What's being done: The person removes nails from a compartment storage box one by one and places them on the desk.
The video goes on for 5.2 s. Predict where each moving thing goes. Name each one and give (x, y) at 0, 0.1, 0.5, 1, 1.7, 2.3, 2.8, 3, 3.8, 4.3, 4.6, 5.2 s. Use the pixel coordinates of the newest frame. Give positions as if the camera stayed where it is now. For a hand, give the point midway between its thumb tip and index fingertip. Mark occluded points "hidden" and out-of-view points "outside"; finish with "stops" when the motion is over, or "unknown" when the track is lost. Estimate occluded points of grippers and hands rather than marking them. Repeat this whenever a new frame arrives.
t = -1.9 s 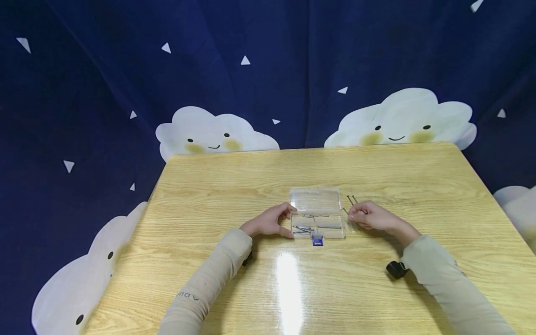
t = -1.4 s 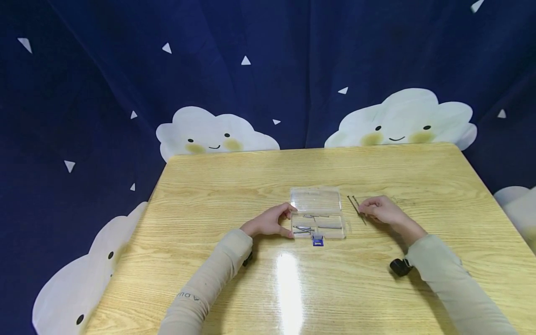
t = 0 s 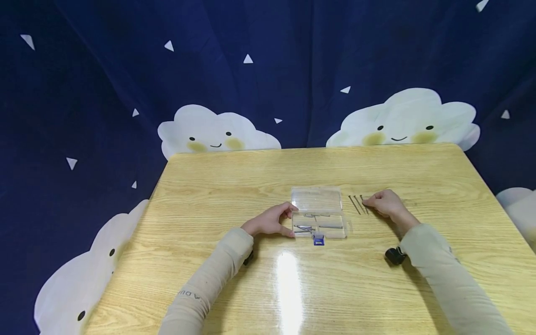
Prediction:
right hand: (367, 205) (367, 204) (364, 206) (356, 211) (345, 227) (341, 228) (339, 229) (337, 229) (328, 228) (333, 228) (332, 225) (332, 230)

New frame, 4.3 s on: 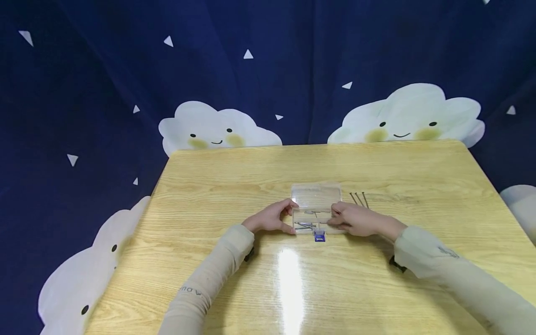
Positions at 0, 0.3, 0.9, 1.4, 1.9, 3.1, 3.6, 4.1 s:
long dark metal nail: (325, 223) (325, 223) (327, 228) (327, 228) (327, 229) (328, 223) (330, 220) (336, 215)
right hand: (333, 225) (332, 223) (332, 228) (333, 228) (333, 228) (332, 224) (333, 220) (338, 215)

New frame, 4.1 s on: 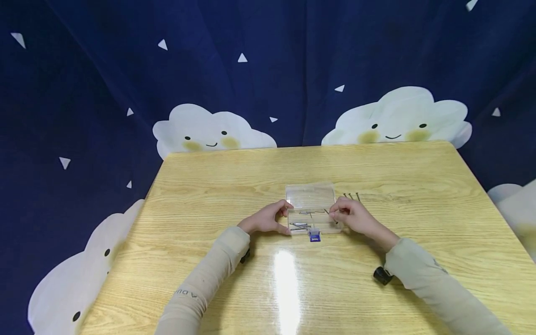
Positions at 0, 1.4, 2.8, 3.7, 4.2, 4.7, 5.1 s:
long dark metal nail: (330, 215) (354, 202) (367, 204) (361, 205) stops
right hand: (332, 215) (357, 202) (368, 199) (369, 199) (360, 197) (346, 201) (334, 209)

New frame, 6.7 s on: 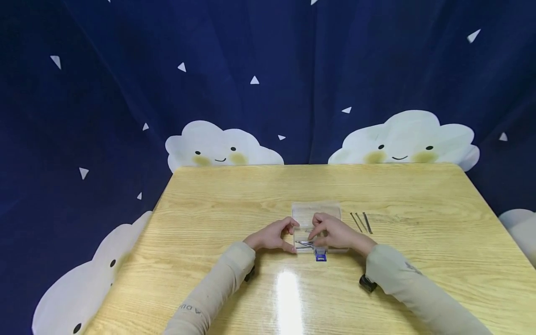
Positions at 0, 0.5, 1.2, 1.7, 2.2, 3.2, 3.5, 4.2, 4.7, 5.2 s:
short dark metal nail: hidden hidden (303, 243) (303, 242) (303, 241) (310, 236) (311, 230) (323, 233) (334, 234) (348, 236)
right hand: (313, 242) (310, 244) (308, 246) (309, 245) (310, 246) (315, 238) (317, 235) (329, 236) (341, 239) (353, 240)

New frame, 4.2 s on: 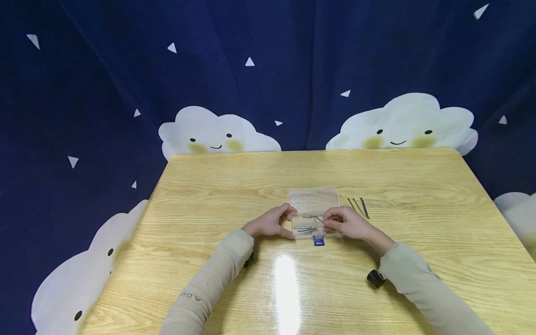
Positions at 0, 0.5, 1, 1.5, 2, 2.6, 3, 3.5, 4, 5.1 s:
short dark metal nail: (321, 221) (332, 222) (346, 223) (360, 217) (373, 213) (381, 206) stops
right hand: (326, 224) (339, 226) (351, 227) (365, 223) (377, 216) (386, 210) (388, 208) (388, 208) (390, 207) (369, 211)

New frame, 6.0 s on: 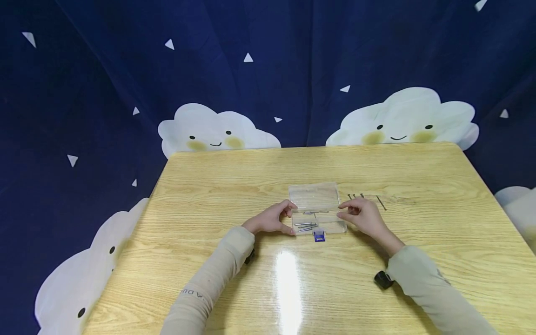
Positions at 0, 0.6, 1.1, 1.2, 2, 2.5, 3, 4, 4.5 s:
right hand: (340, 211) (326, 218) (322, 223) (321, 223) (317, 224) (313, 225) (312, 228) stops

